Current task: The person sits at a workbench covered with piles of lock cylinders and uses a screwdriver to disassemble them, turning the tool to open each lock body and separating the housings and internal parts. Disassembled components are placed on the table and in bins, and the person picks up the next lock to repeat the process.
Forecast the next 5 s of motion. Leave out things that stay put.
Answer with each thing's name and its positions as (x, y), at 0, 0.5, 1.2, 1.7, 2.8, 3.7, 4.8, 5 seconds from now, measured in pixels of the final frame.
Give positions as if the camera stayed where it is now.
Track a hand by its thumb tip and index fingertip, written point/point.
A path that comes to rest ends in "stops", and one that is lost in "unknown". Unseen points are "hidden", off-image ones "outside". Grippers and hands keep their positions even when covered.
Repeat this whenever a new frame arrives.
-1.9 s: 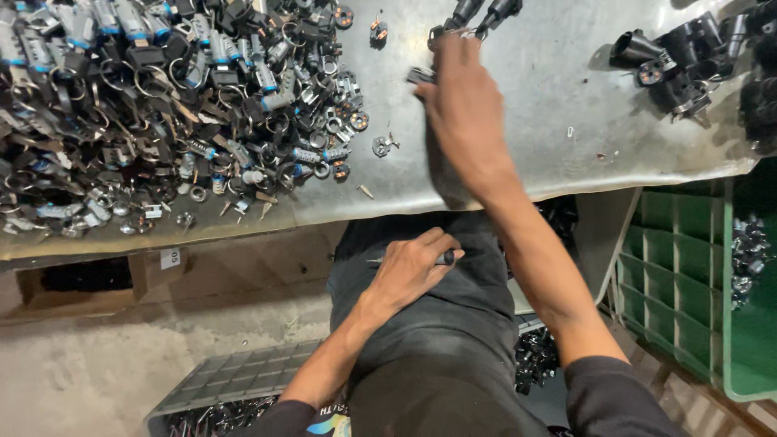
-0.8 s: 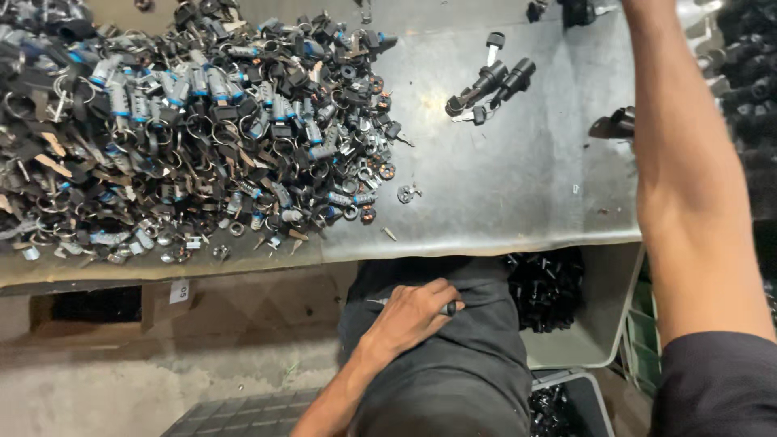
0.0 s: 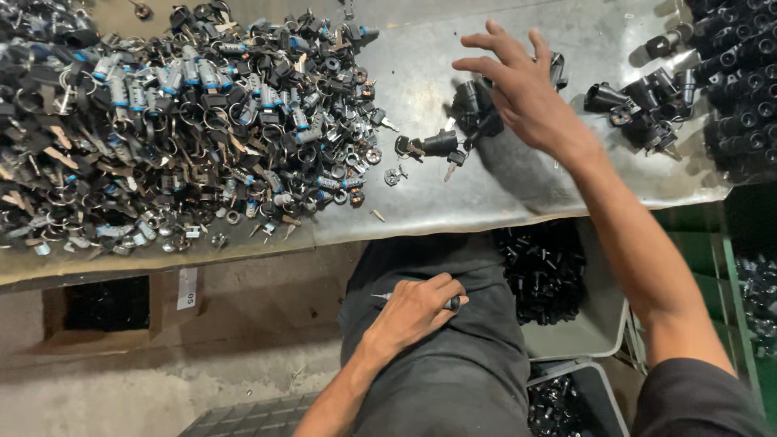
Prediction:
dark-handled screwdriver: (435, 301) (434, 307) (427, 325) (430, 367) (395, 246) (405, 268) (407, 278) (415, 275)
wide black lock housing with keys: (438, 144) (442, 146) (467, 171) (522, 264) (476, 210) (491, 268) (433, 303) (439, 307)
slim black lock barrel with keys: (484, 126) (484, 126) (484, 126) (484, 126) (457, 196) (447, 241) (489, 259) (481, 268)
left hand: (464, 305)/(456, 297) (463, 311)/(456, 302) (459, 324)/(451, 317) (461, 364)/(457, 355) (419, 230)/(415, 226) (443, 261)/(436, 241) (438, 266)/(433, 271) (443, 268)/(440, 264)
right hand: (491, 86)/(453, 71) (451, 156)/(447, 135) (460, 183)/(469, 143) (506, 285)/(512, 241) (444, 213)/(461, 184) (455, 257)/(459, 249) (503, 244)/(476, 236) (489, 256)/(465, 246)

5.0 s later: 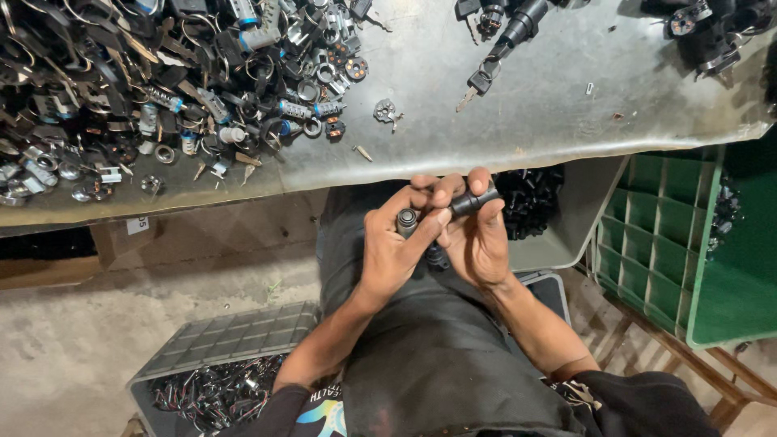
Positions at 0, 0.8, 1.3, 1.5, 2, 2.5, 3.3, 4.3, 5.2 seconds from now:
dark-handled screwdriver: (408, 221) (350, 246) (375, 237) (370, 242) (343, 235) (375, 240) (391, 228) (383, 216) (377, 183)
wide black lock housing with keys: (436, 257) hidden hidden hidden hidden hidden hidden (410, 234) (425, 209)
slim black lock barrel with keys: (474, 200) (442, 252) (444, 265) (446, 268) (456, 297) (456, 310) (455, 303) (446, 138) (467, 220)
left hand: (442, 213)/(438, 207) (314, 261)/(370, 247) (367, 236)/(397, 248) (388, 231)/(404, 258) (361, 225)/(384, 267) (385, 237)/(402, 274) (423, 227)/(428, 249) (416, 209)/(413, 188) (405, 167)/(424, 160)
right hand: (501, 205)/(472, 190) (439, 270)/(423, 240) (435, 273)/(425, 259) (440, 276)/(430, 253) (460, 309)/(441, 289) (455, 318)/(437, 292) (456, 316)/(440, 294) (471, 146)/(435, 133) (453, 207)/(455, 187)

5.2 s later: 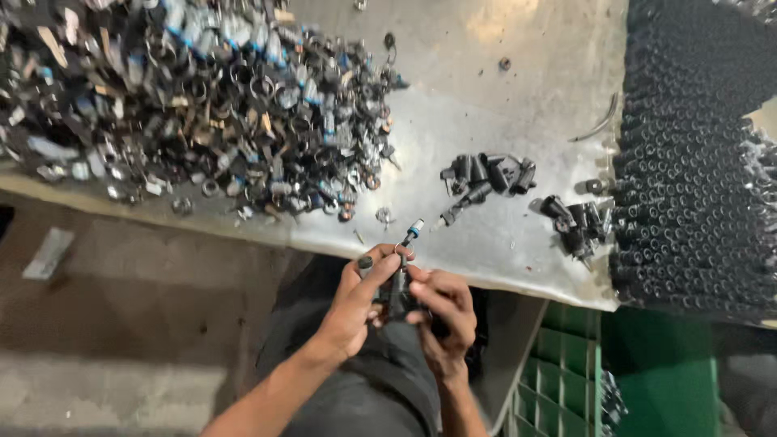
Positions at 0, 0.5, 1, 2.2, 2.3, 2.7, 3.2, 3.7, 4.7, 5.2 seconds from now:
dark-handled screwdriver: (365, 265) (383, 282) (335, 283) (372, 290) (373, 293) (364, 306) (383, 297) (385, 308) (351, 348) (360, 316)
wide black lock housing with keys: (395, 295) (452, 292) (418, 306) (394, 367) (394, 366) (396, 371) hidden hidden hidden hidden
slim black lock barrel with keys: (425, 310) (430, 316) (436, 322) (412, 377) (412, 377) (412, 382) (414, 402) hidden hidden (410, 396)
left hand: (392, 256)/(402, 259) (414, 276)/(415, 280) (348, 259)/(352, 279) (389, 286)/(396, 307) (393, 289)/(396, 311) (393, 300)/(391, 329) (424, 290)/(408, 315) (418, 305)/(407, 318) (413, 325)/(399, 345) (404, 321)/(393, 325)
right hand: (414, 301)/(422, 282) (431, 296)/(440, 264) (412, 316)/(409, 283) (379, 375)/(387, 341) (378, 375)/(386, 340) (382, 375)/(389, 350) (384, 375)/(393, 357) (416, 321)/(433, 321) (390, 344)/(407, 339) (382, 388)/(389, 372)

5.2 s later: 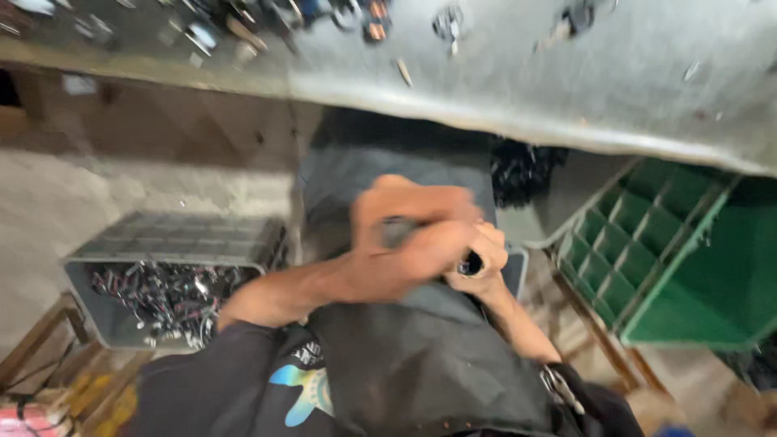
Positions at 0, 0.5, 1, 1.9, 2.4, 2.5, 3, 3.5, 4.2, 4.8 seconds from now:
dark-handled screwdriver: (398, 232) (320, 159) (262, 154) (442, 214) (447, 197) (443, 194) (456, 209) (417, 180) (401, 186) (481, 208)
wide black lock housing with keys: hidden outside (551, 98) (539, 206) hidden hidden hidden hidden hidden hidden
slim black lock barrel with keys: (469, 262) outside (549, 147) (538, 228) hidden hidden hidden hidden hidden hidden
black lock barrel with key: hidden outside outside hidden hidden hidden hidden outside (550, 203) (488, 234)
left hand: (470, 247)/(451, 248) (359, 134)/(366, 155) (295, 125)/(309, 152) (490, 216)/(476, 222) (499, 194)/(478, 202) (493, 190)/(473, 201) (502, 204)/(487, 211) (462, 174)/(452, 187) (456, 181)/(445, 191) (548, 223)/(509, 227)
right hand: (436, 252)/(446, 233) outside unknown

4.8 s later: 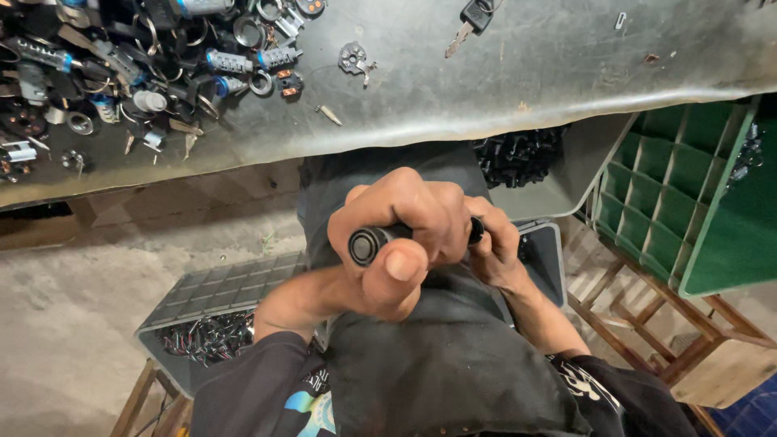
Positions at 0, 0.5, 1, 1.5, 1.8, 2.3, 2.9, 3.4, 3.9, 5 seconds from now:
dark-handled screwdriver: (376, 243) (378, 235) (355, 211) (379, 228) (398, 219) (435, 205) (328, 262) (224, 240) (214, 234) (328, 170)
black lock barrel with key: (474, 229) (473, 234) (473, 247) hidden hidden hidden hidden outside outside outside
left hand: (412, 253)/(428, 245) (409, 235)/(427, 244) (412, 202)/(412, 230) (412, 227)/(428, 233) (435, 220)/(445, 234) (476, 207)/(457, 231) (381, 254)/(386, 264) (195, 225)/(242, 237) (202, 214)/(235, 229) (357, 157)/(355, 189)
right hand: (481, 238)/(454, 207) (477, 246)/(454, 219) (486, 251)/(455, 233) (480, 238)/(473, 220) (487, 231)/(480, 213) (454, 245)/(458, 213) (449, 240)/(439, 213) outside outside outside

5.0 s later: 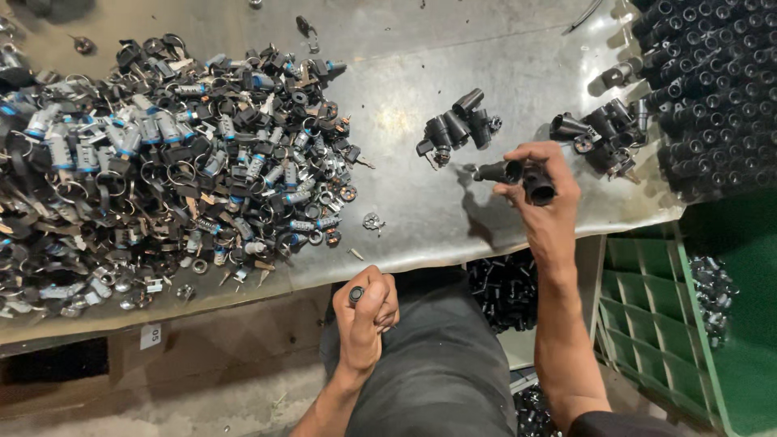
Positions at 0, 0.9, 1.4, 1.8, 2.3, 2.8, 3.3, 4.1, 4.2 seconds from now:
dark-handled screwdriver: (357, 295) (367, 290) (359, 303) (354, 310) (350, 336) (364, 330) (361, 337) stops
black lock barrel with key: (539, 187) (443, 263) (478, 294) (466, 328) (460, 341) (462, 348) (463, 357) (475, 366) (475, 368)
long black lock barrel with dangling keys: (500, 172) (412, 247) (454, 289) (441, 322) (437, 330) (438, 343) (442, 350) hidden hidden
left hand: (377, 284)/(375, 310) (392, 275)/(393, 282) (385, 284)/(389, 295) (379, 291)/(384, 305) (340, 348)/(375, 340) (361, 334)/(392, 333) (364, 334)/(391, 344) (376, 334)/(391, 356) (382, 337)/(395, 357)
right hand: (497, 179)/(514, 158) (421, 265)/(416, 234) (463, 307)/(451, 272) (426, 330)/(422, 301) (421, 338)/(420, 310) (426, 350)/(426, 321) (430, 362)/(433, 331) (445, 368)/(447, 353) (446, 365)/(448, 357)

